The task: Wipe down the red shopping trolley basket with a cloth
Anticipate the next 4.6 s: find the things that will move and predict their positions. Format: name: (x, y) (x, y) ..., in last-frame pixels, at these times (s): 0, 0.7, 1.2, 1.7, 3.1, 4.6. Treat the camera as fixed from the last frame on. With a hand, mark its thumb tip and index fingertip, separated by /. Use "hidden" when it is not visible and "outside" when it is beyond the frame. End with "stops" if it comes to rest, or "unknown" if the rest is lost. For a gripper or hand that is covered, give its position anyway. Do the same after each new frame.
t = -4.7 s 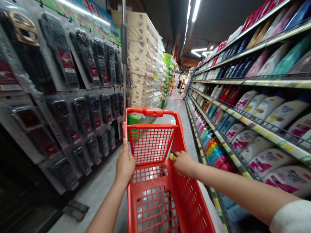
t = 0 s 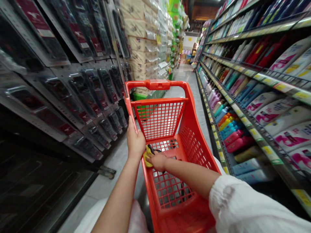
red shopping trolley: (168, 149) (168, 151) (166, 150) (168, 153) (169, 152) (155, 143)
yellow cloth with black trim: (148, 155) (162, 152) (168, 140) (181, 153) (183, 122) (181, 138)
left hand: (140, 131)/(131, 115) (140, 132)/(131, 115) (139, 132)/(129, 116) (142, 131)/(133, 114) (139, 131)/(131, 115) (129, 118)/(123, 105)
right hand: (154, 167)/(146, 161) (164, 160)/(159, 152) (171, 147)/(166, 140) (179, 166)/(177, 164) (187, 128)/(187, 132) (185, 148)/(185, 145)

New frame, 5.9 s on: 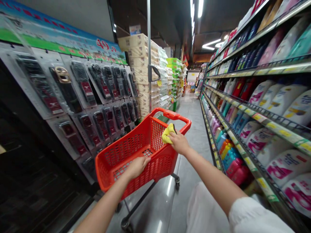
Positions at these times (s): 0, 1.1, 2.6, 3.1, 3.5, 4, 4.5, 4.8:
red shopping trolley: (141, 154) (146, 158) (143, 156) (143, 156) (147, 151) (147, 148) (150, 147) (151, 148)
yellow cloth with black trim: (169, 134) (192, 122) hidden (194, 122) (191, 129) (202, 128) (196, 127) (185, 133)
left hand: (150, 157)/(146, 166) (151, 167)/(148, 175) (146, 166)/(146, 168) (155, 160)/(146, 168) (160, 155)/(151, 162) (160, 153)/(150, 158) (160, 154)/(151, 159) (161, 152)/(154, 158)
right hand: (171, 142)/(167, 138) (192, 125)/(191, 123) unknown

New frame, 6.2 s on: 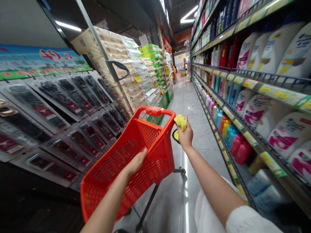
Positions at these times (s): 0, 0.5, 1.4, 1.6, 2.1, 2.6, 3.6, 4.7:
red shopping trolley: (132, 162) (132, 159) (131, 155) (131, 154) (132, 154) (132, 153) (134, 153) (136, 153)
yellow cloth with black trim: (180, 125) (167, 143) (163, 138) (162, 137) (150, 157) (157, 136) (155, 149) (168, 138)
left hand: (148, 149)/(152, 159) (150, 149)/(151, 156) (150, 146)/(150, 153) (149, 144)/(153, 151) (142, 138)/(155, 148) (133, 144)/(151, 148) (136, 145)/(154, 148) (149, 155)/(152, 148)
right hand: (179, 126)/(183, 115) (168, 144)/(172, 132) unknown

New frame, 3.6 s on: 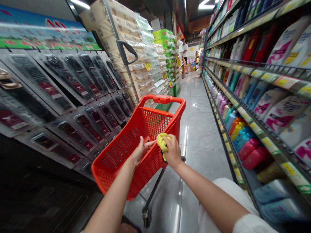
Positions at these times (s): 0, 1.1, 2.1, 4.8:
red shopping trolley: (141, 144) (143, 144) (142, 144) (151, 140)
yellow cloth with black trim: (163, 143) (177, 133) (174, 145) (184, 147)
left hand: (144, 136)/(162, 141) (157, 148)/(160, 142) (154, 142)/(159, 141) (170, 139)/(171, 138)
right hand: (168, 146)/(162, 137) (180, 135)/(175, 129) (177, 148)/(172, 143) (182, 149)/(186, 140)

